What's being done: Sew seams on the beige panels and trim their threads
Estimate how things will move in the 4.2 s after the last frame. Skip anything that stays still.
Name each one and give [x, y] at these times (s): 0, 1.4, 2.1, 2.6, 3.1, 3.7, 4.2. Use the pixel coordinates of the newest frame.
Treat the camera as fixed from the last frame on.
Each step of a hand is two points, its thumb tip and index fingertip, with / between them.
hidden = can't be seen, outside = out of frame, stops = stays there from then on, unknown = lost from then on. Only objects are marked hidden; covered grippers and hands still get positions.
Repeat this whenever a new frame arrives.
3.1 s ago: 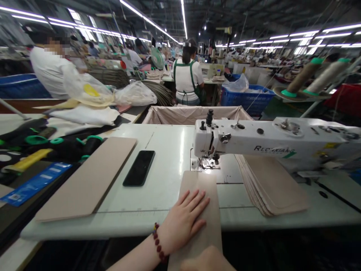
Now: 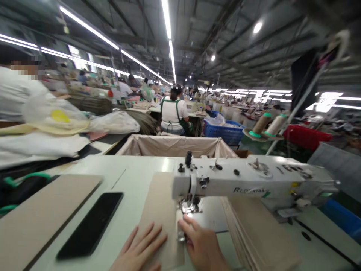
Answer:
beige panel: [160, 215] hidden [164, 187] outside outside outside hidden
thread snips: [184, 239] [187, 241] [188, 241] outside outside outside outside
right hand: [192, 245]/[179, 221] [194, 241]/[181, 222] [192, 240]/[182, 223] outside outside outside outside

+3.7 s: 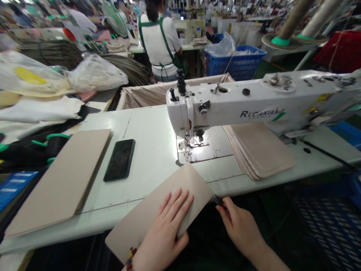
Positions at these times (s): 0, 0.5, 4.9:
beige panel: [160, 216] hidden [65, 177]

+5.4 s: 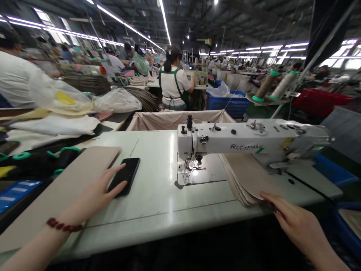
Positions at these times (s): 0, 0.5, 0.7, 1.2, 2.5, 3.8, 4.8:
beige panel: [253, 173] [175, 232] [160, 234] [171, 215] [171, 206] [171, 168] [171, 151]
thread snips: [273, 206] [208, 195] [185, 191] [192, 187] stops
left hand: [124, 182]/[124, 165] [185, 224]/[189, 200] [167, 218]/[172, 196] [178, 196]/[182, 178] [175, 192]/[180, 179] [176, 193]/[181, 180] [180, 184]/[181, 169]
right hand: [280, 211]/[264, 196] outside [191, 194]/[180, 181] [196, 186]/[187, 175] stops

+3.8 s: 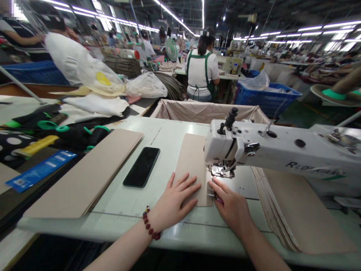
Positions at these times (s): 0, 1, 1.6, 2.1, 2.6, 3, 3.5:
beige panel: [192, 167] [194, 147] [195, 147] [194, 148] [185, 177] [151, 234] hidden
thread snips: [216, 198] [216, 197] [217, 197] [217, 196] [216, 194] [254, 256] [239, 270]
left hand: [196, 200]/[203, 185] [202, 189]/[204, 171] [201, 189]/[205, 170] [201, 189]/[205, 171] [190, 173]/[189, 166] [168, 216]/[183, 199] unknown
right hand: [219, 197]/[209, 182] [220, 197]/[211, 182] [220, 196]/[211, 182] [219, 197]/[211, 183] [219, 197]/[212, 184] [245, 254]/[245, 260] outside

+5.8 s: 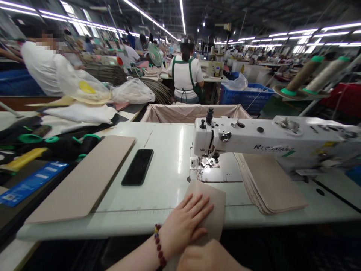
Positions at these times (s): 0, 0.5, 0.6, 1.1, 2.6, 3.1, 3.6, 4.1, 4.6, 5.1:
beige panel: [200, 226] [182, 216] [184, 206] [186, 208] [185, 182] [184, 166] [183, 156] [185, 146] stops
thread snips: [239, 195] [203, 182] stops
left hand: [205, 229]/[214, 205] [188, 198]/[192, 179] unknown
right hand: [185, 255]/[180, 256] [208, 183]/[199, 170] stops

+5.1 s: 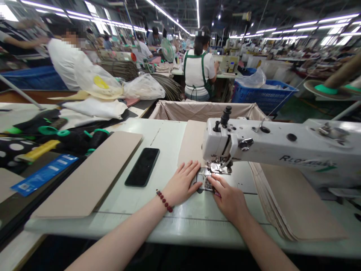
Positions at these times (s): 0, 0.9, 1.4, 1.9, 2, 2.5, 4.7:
beige panel: [193, 145] [169, 228] [176, 228] [175, 229] [175, 229] [173, 235] [103, 169]
thread snips: [214, 192] [251, 246] [242, 254] [242, 253] [242, 253] [247, 257] hidden
left hand: [202, 184]/[203, 166] [180, 230]/[190, 216] [189, 226]/[203, 211] [193, 229]/[205, 212] [193, 230]/[209, 216] [225, 254]/[232, 239] [105, 146]/[99, 144]
right hand: [217, 192]/[208, 177] [245, 253]/[244, 254] [241, 261]/[240, 259] [240, 258]/[238, 257] [240, 258]/[238, 258] [243, 259]/[241, 258] unknown

